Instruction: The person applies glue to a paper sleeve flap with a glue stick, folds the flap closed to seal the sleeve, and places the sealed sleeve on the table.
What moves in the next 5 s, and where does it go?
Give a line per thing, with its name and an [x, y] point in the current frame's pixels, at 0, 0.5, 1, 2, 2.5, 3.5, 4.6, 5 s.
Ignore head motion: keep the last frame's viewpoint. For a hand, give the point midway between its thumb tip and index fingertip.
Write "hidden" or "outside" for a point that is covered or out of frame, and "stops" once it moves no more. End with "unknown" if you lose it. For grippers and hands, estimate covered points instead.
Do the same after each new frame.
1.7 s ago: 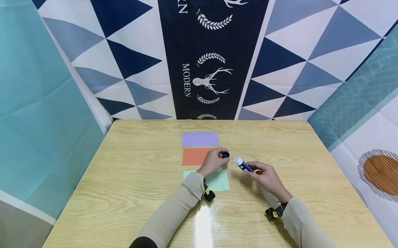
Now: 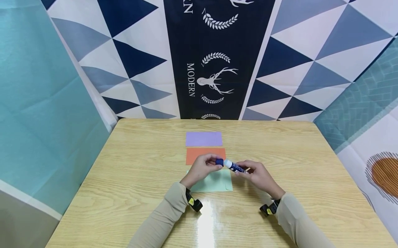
blue glue stick: [235, 167] [236, 169] [236, 169] [234, 170] [233, 168] [235, 169] [238, 164] [246, 159]
dark blue glue stick cap: [220, 162] [220, 163] [221, 165] [218, 167] [218, 166] [220, 167] [225, 163] [235, 157]
right hand: [241, 170] [240, 171] [239, 171] [236, 172] [234, 170] [236, 170] [241, 165] [250, 160]

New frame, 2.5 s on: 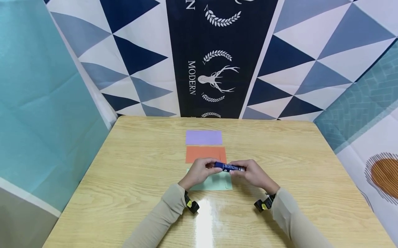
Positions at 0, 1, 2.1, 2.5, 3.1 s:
blue glue stick: [233, 167] [235, 168] [239, 163] [247, 158] [253, 161]
dark blue glue stick cap: [218, 165] [220, 166] [225, 162] [235, 156] [243, 158]
left hand: [228, 167] [230, 168] [227, 164] [223, 163] [221, 163]
right hand: [235, 169] [236, 169] [241, 164] [250, 159] [257, 161]

